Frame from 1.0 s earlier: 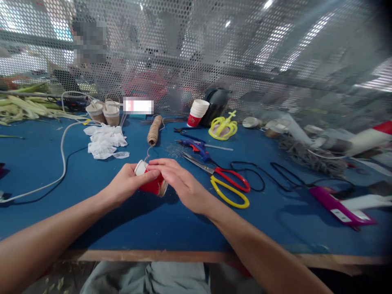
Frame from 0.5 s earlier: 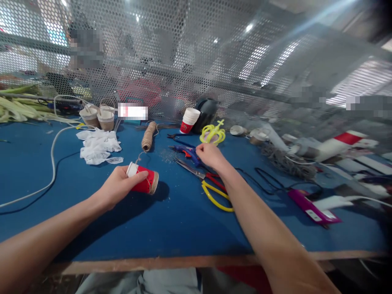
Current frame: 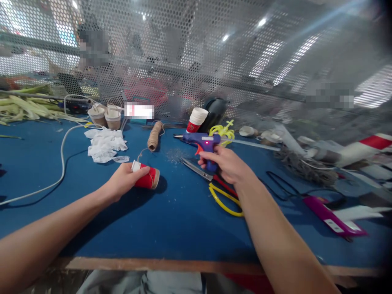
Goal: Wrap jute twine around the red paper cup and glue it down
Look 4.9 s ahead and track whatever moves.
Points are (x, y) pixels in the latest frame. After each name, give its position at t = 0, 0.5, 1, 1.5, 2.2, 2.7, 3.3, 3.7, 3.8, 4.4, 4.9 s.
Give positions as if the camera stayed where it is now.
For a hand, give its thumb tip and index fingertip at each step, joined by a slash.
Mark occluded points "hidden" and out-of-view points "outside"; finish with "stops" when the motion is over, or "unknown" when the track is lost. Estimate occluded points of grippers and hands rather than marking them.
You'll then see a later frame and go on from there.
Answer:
blue hot glue gun: (203, 143) (189, 170) (186, 175) (185, 180) (185, 183) (183, 188) (187, 178) (188, 178) (189, 178) (186, 180) (183, 187)
right hand: (197, 154)/(199, 154) (183, 181)/(188, 189) (183, 185)/(185, 192) (182, 187)/(184, 190) (183, 190)/(190, 195) (183, 193)/(189, 198) (186, 185)/(189, 190) (186, 185)/(187, 189) (187, 185)/(187, 188) (185, 188)/(186, 193) (185, 193)/(187, 198)

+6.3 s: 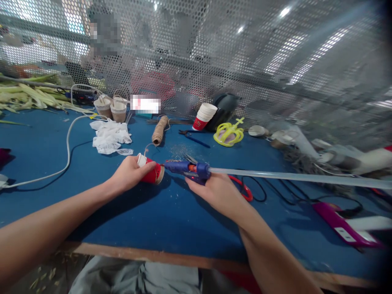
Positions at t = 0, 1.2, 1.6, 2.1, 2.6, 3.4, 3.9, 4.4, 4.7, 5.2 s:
red paper cup with twine-wrapped base: (151, 171) (149, 169) (148, 168) (150, 169) (153, 174) (158, 182) (157, 180) stops
blue hot glue gun: (192, 168) (188, 181) (218, 141) (202, 148) (204, 153) stops
jute twine strand: (146, 149) (146, 149) (146, 149) (146, 149) (154, 156) (173, 164) (174, 163) (175, 163) (174, 161) (172, 161)
left hand: (156, 164)/(150, 171) (156, 159)/(148, 168) stops
right hand: (190, 177)/(194, 184) (188, 188)/(188, 191) (208, 146)/(210, 153) (196, 145)/(204, 157) (153, 165)/(152, 165) (171, 155)/(173, 157) (173, 156)/(174, 159) (173, 157)/(174, 160) (172, 159)/(172, 162) (169, 162)/(169, 165)

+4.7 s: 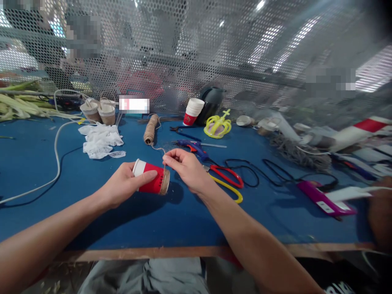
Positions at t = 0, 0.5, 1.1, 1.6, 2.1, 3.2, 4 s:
red paper cup with twine-wrapped base: (151, 177) (151, 177) (142, 167) stops
jute twine strand: (165, 158) (162, 158) (157, 161) stops
left hand: (158, 172)/(152, 178) (158, 172)/(153, 176) (144, 154)/(149, 158) (148, 155)/(151, 160) (147, 156)/(151, 159) (150, 159)/(151, 163) (146, 154)/(149, 164)
right hand: (163, 157)/(164, 160) (161, 160)/(162, 163) (157, 167)/(156, 165) (159, 169)/(158, 170) (159, 167)/(159, 169) (159, 163)/(161, 168) (158, 160)/(162, 165)

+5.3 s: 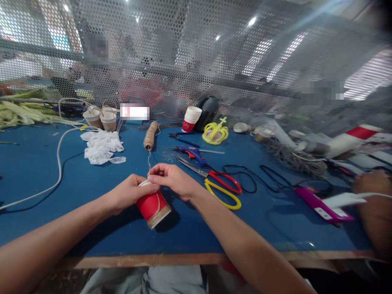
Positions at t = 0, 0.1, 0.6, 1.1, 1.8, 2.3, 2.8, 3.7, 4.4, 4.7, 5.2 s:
red paper cup with twine-wrapped base: (153, 205) (151, 203) (149, 184) (147, 179) stops
blue hot glue gun: (192, 153) (192, 153) (191, 153) (197, 150) (188, 175) (187, 176) (188, 174) (188, 172) (190, 174) (189, 179) (188, 171)
jute twine strand: (149, 171) (150, 169) (143, 157) stops
left hand: (163, 188)/(153, 200) (162, 185)/(152, 198) (152, 171)/(149, 184) (148, 167)/(147, 179) (146, 165)/(145, 177) (147, 164)/(145, 176) (146, 167)/(146, 179) (147, 170)/(145, 182) stops
right hand: (146, 179)/(149, 177) (150, 170)/(152, 172) (189, 156)/(192, 153) (189, 162)/(189, 163) (182, 185)/(184, 190) (184, 187)/(184, 190) (185, 184)/(186, 190) (184, 182)/(197, 194) (185, 184)/(197, 196) (185, 189)/(190, 197) (184, 181)/(194, 191)

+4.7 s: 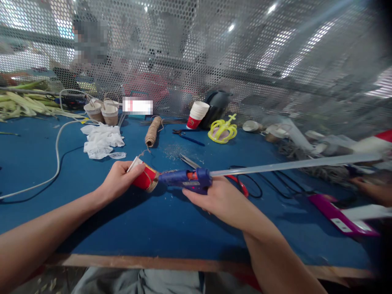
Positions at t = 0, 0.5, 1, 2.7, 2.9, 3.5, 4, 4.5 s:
red paper cup with twine-wrapped base: (144, 176) (145, 177) (145, 177) (150, 181) (151, 183) stops
blue hot glue gun: (190, 179) (190, 170) (192, 178) hidden (194, 152) stops
jute twine strand: (141, 153) (141, 153) (141, 153) (141, 153) (141, 153) (172, 158) stops
left hand: (146, 166)/(144, 179) (148, 166)/(143, 181) (146, 166)/(146, 178) (149, 175)/(145, 188) (149, 177)/(143, 191) (153, 172)/(152, 183) (154, 179)/(154, 187) (152, 181)/(154, 187)
right hand: (186, 190)/(192, 198) (185, 181)/(196, 193) (186, 188)/(195, 199) unknown

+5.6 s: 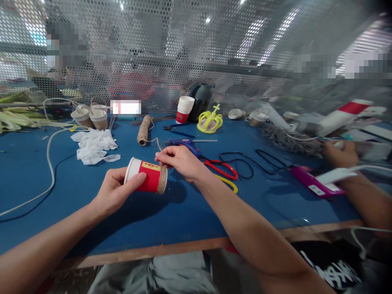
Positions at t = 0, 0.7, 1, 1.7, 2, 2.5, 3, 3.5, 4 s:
red paper cup with twine-wrapped base: (148, 176) (141, 165) (139, 168) (139, 166) (139, 166) (139, 167) (137, 169) stops
jute twine strand: (160, 154) (157, 160) (155, 162) (153, 160) stops
left hand: (144, 175)/(150, 178) (140, 163)/(144, 165) (144, 162)/(149, 163) (147, 165)/(151, 164) (147, 165)/(152, 164) (147, 167)/(152, 166) (143, 160)/(148, 164) stops
right hand: (155, 154)/(157, 161) (156, 161)/(159, 165) (154, 167)/(158, 167) (153, 168)/(158, 168) (154, 167)/(157, 168) (153, 165)/(158, 168) (151, 169)/(154, 169) stops

